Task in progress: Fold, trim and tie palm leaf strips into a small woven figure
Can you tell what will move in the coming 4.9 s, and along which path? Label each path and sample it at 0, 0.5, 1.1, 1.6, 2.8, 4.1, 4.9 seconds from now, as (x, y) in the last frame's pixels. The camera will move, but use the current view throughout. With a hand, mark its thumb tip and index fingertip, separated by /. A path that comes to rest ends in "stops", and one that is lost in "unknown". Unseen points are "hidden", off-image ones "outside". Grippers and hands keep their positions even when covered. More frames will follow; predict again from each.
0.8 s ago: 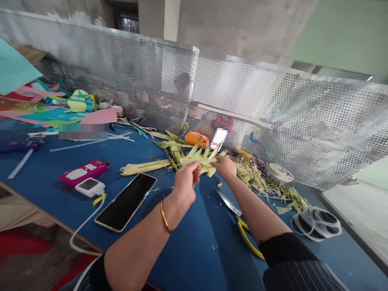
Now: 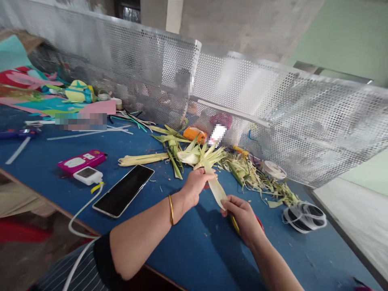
long pale green leaf strip: (215, 184) (216, 195) (235, 188) (225, 183) (224, 190) (224, 189) (229, 193)
left hand: (217, 175)/(217, 173) (220, 171)/(217, 179) (240, 192)/(234, 198) (233, 193)/(230, 198) (228, 190)/(226, 193) (224, 187)/(221, 193) (232, 192)/(227, 197)
right hand: (220, 198)/(223, 209) (218, 204)/(222, 214) (236, 193)/(234, 202) (230, 196)/(231, 202) (234, 194)/(230, 199) (226, 199)/(225, 197) (230, 194)/(231, 205)

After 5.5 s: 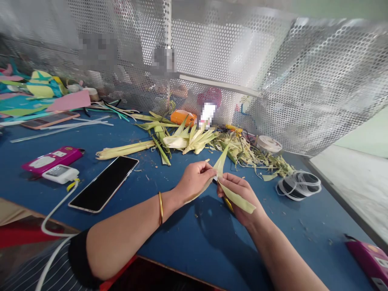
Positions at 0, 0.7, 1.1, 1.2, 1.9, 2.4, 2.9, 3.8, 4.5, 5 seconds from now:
long pale green leaf strip: (218, 174) (218, 178) (219, 177) (220, 177) (242, 177) (217, 179) (216, 180) (207, 174) (226, 163) (205, 176)
left hand: (218, 169)/(214, 176) (217, 171)/(215, 176) (218, 170)/(215, 178) (217, 170)/(214, 177) (208, 165)/(205, 172) (218, 171)/(214, 173) (225, 170)/(223, 180) (208, 158)/(213, 164) (189, 152)/(189, 156) (210, 165)/(212, 177)
right hand: (218, 176)/(220, 186) (216, 175)/(220, 190) (219, 175)/(226, 190) (220, 175)/(225, 190) (250, 183)/(252, 200) (219, 172)/(222, 186) (213, 176)/(215, 189) (206, 181)/(206, 191) (226, 171)/(224, 182) (199, 188)/(203, 197)

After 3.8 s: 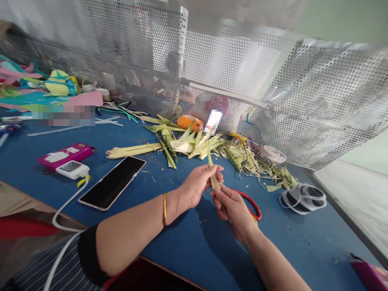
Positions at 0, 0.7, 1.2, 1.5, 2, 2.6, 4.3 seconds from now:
long pale green leaf strip: (214, 179) (232, 171) (211, 182) (204, 182) (195, 189) (200, 193) (197, 190)
bunch of pale leaves: (196, 145) (196, 145) (196, 145) (196, 145) (196, 145) (200, 140) (185, 135)
left hand: (215, 164)/(220, 170) (195, 157)/(195, 160) (216, 171)/(217, 183) (199, 157)/(202, 164) (194, 145)/(193, 140) (205, 151)/(202, 146) (193, 144)/(194, 146)
right hand: (213, 187)/(212, 196) (233, 178)/(229, 189) (205, 193)/(208, 202) (209, 199)/(207, 209) (210, 204)/(213, 209) (204, 201)/(213, 204) (207, 204)/(212, 202)

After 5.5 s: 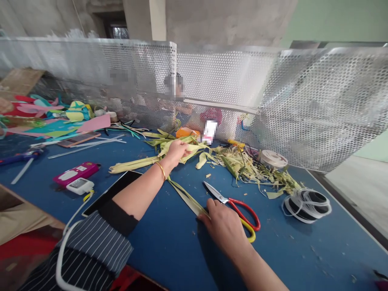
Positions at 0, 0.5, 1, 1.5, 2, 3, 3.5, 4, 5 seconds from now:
long pale green leaf strip: (189, 200) (195, 210) stops
broad yellow-green leaf strip: (193, 149) (205, 157) (231, 178) (214, 190) (213, 192) (213, 190) stops
left hand: (188, 146)/(189, 147) (196, 158)/(194, 160) (222, 193)/(217, 195) (218, 189)/(214, 192) (220, 189)/(215, 194) (219, 188)/(214, 193) (219, 188)/(214, 194) (214, 191)/(211, 196) (213, 191)/(209, 197)
right hand: (204, 214)/(208, 212) (206, 196)/(206, 198) (224, 186)/(225, 190) (214, 192)/(216, 198) (214, 192)/(215, 200) (216, 191)/(214, 196) (215, 191)/(215, 197) stops

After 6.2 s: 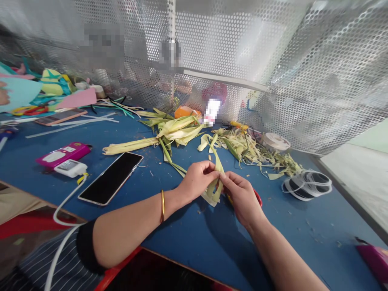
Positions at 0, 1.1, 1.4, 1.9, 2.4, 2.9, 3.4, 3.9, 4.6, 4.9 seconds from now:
broad yellow-green leaf strip: (218, 171) (218, 177) (220, 179) (244, 175) (283, 195) (218, 178) (218, 178) (208, 168) stops
left hand: (221, 173)/(218, 176) (222, 173)/(216, 177) (230, 170)/(220, 175) (218, 166)/(213, 170) (206, 160)/(203, 165) (220, 167)/(218, 168) (226, 169)/(220, 175) (212, 157)/(209, 161) (210, 158)/(210, 161) (206, 153)/(203, 157)
right hand: (219, 173)/(221, 186) (218, 173)/(220, 186) (224, 174)/(226, 185) (250, 171)/(252, 182) (304, 174)/(293, 186) (218, 174)/(220, 181) (217, 177)/(217, 183) (211, 183)/(215, 190) (208, 184)/(212, 187) (216, 176)/(217, 184)

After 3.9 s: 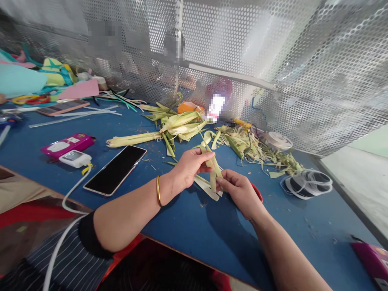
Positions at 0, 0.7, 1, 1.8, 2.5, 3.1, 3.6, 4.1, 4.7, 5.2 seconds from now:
broad yellow-green leaf strip: (212, 163) (214, 164) (213, 163) (217, 158) (228, 168) (229, 164) (228, 164) (223, 165) (238, 145) (212, 152)
left hand: (215, 153)/(212, 156) (213, 154)/(213, 156) (210, 149)/(206, 152) (211, 146)/(208, 149) (227, 169)/(226, 174) (230, 165)/(224, 177) (227, 163)/(222, 176) (229, 168)/(218, 176) (197, 131)/(196, 119) (232, 167)/(231, 170)
right hand: (214, 178)/(218, 185) (211, 179)/(214, 182) (219, 171)/(219, 179) (235, 163)/(233, 167) (230, 168)/(227, 170) (237, 164)/(236, 168) (235, 165)/(238, 157) (235, 167)/(230, 168) (250, 159)/(249, 168) (223, 169)/(221, 180)

